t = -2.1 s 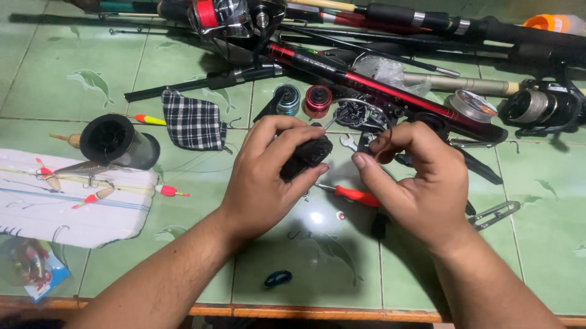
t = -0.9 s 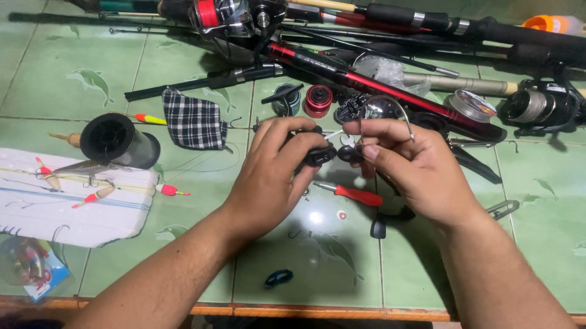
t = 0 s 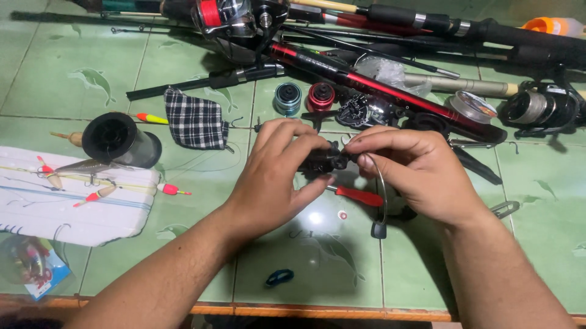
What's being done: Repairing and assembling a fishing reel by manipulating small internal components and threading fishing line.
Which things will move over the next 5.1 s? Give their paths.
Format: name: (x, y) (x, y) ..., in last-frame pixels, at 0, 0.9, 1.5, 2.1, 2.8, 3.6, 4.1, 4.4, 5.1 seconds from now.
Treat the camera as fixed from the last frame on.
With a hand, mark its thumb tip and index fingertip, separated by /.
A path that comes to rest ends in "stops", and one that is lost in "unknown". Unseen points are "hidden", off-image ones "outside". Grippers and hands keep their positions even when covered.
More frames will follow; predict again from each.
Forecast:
black spinning reel body: (316, 162) (305, 167) (306, 180) (301, 166) (314, 159) (311, 156) (310, 166) (304, 171) (303, 175)
curved silver bail wire: (382, 183) (359, 181) (342, 179) (360, 160) (388, 171) (425, 157) (378, 170) (368, 171) (387, 143)
small black bail arm with roller: (342, 159) (328, 165) (327, 180) (339, 164) (342, 156) (372, 171) (355, 176) (345, 180) (349, 178)
left hand: (326, 177)/(326, 149) (323, 180)/(325, 153) (331, 196)/(325, 178) (324, 179)/(322, 159) (312, 179)/(320, 145) (324, 173)/(322, 123) (323, 181)/(330, 146) (314, 183)/(323, 156) (309, 186)/(319, 167)
right hand: (367, 164)/(354, 150) (343, 190)/(337, 176) (344, 185)/(348, 184) (368, 166)/(367, 166) (386, 156)/(364, 148) (378, 152)/(371, 143) (379, 154)/(373, 143) (369, 155)/(363, 148) (375, 145)/(364, 142)

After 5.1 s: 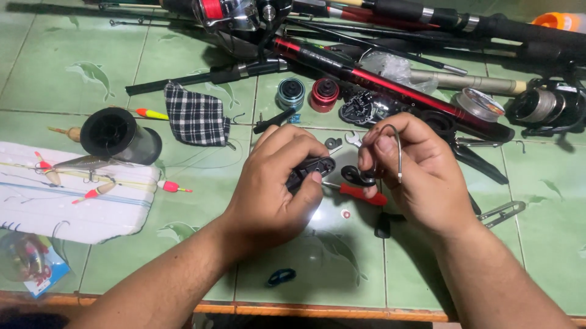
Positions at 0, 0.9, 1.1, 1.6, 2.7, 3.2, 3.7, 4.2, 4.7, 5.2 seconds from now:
black spinning reel body: (309, 171) (310, 173) (313, 176) (312, 183) (313, 183) (319, 188) (319, 195) (317, 195) (318, 193) (314, 185)
curved silver bail wire: (396, 139) (358, 154) (355, 149) (357, 142) (364, 138) (357, 179) (356, 189) (372, 165) (365, 151) (390, 144)
small black bail arm with roller: (356, 175) (353, 180) (352, 177) (348, 179) (346, 178) (347, 183) (340, 192) (339, 192) (340, 196) (349, 186)
left hand: (316, 182)/(326, 163) (330, 192)/(330, 161) (333, 197)/(333, 164) (347, 202)/(335, 173) (347, 199)/(332, 174) (343, 197)/(341, 174) (347, 207)/(346, 183) (350, 205)/(337, 183) (336, 199)/(335, 182) (338, 196)/(332, 177)
right hand: (384, 141)/(372, 138) (369, 164)/(364, 131) (368, 157)/(361, 132) (356, 156)/(351, 144) (357, 157)/(362, 140) (364, 159)/(357, 146) (360, 190)/(348, 177) (353, 188)/(355, 187) (352, 185)/(351, 187) (363, 175)/(361, 173)

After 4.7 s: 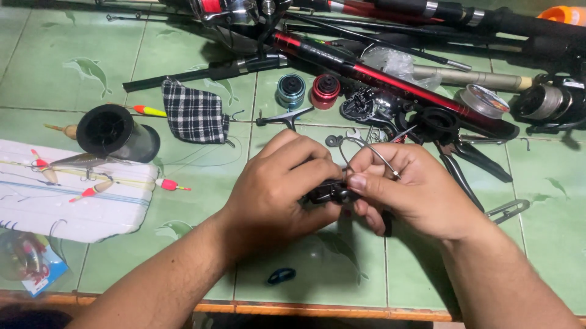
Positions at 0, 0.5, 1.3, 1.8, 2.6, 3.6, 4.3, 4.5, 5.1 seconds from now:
black spinning reel body: (320, 192) (316, 183) (299, 176) (303, 176) (299, 171) (298, 165) (289, 162) (292, 161) (306, 163)
curved silver bail wire: (369, 148) (395, 141) (376, 120) (340, 112) (351, 166) (372, 170) hidden hidden hidden
small black bail arm with roller: (342, 194) (352, 184) (347, 169) (342, 173) (336, 168) (334, 167) (336, 166) (336, 162) (359, 145)
left hand: (339, 198)/(338, 180) (340, 194)/(334, 175) (343, 183)/(312, 175) (337, 191)/(312, 177) (329, 184)/(309, 172) (326, 181)/(310, 166) (320, 180)/(298, 162) (325, 180)/(300, 159) (321, 182)/(336, 138)
right hand: (355, 183)/(354, 185) (367, 173)/(364, 170) (367, 149)/(367, 167) (362, 152)/(362, 171) (357, 174)/(359, 168) (376, 178)/(381, 170) (340, 181)/(346, 157) (346, 176)/(351, 160) (382, 148)/(370, 133)

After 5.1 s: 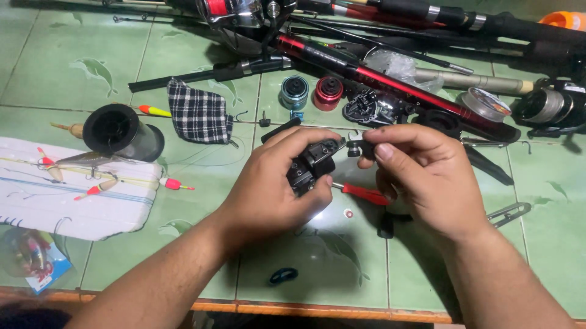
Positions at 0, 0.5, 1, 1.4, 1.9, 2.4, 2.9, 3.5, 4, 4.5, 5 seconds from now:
black spinning reel body: (309, 166) (309, 165) (312, 171) (317, 173) (315, 176) (313, 193) (314, 202) (313, 202) (313, 204) (313, 201) (315, 183)
small black bail arm with roller: (362, 149) (376, 145) (387, 142) (374, 147) (361, 155) (351, 169) (347, 170) (345, 168) (345, 168) (343, 172) (362, 162)
left hand: (324, 185)/(339, 142) (321, 185)/(332, 146) (330, 184)/(325, 155) (330, 185)/(336, 160) (332, 186)/(337, 165) (323, 181)/(334, 170) (327, 177)/(339, 177) (321, 170)/(334, 177) (323, 174)/(334, 182) (327, 193)/(340, 186) (335, 184)/(324, 173)
right hand: (384, 152)/(372, 137) (391, 155)/(387, 139) (390, 151)/(385, 130) (391, 155)/(366, 130) (372, 165)/(367, 149) (365, 179)/(364, 160) (364, 175)/(357, 160) (365, 174)/(356, 158) (365, 174)/(358, 155) (364, 177)/(357, 161) (380, 166)/(374, 152)

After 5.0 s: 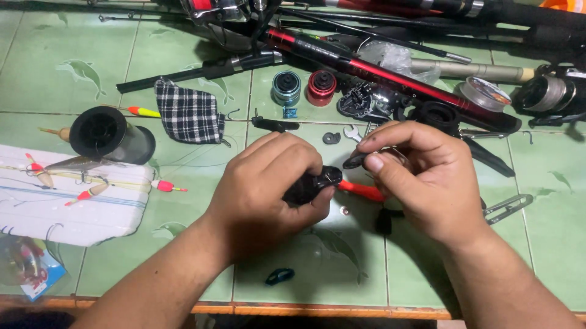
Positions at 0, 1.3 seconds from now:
small black bail arm with roller: (356, 161) (336, 173)
left hand: (327, 186)/(314, 175) (321, 189)/(320, 161)
right hand: (375, 165)/(368, 151) (352, 188)/(343, 171)

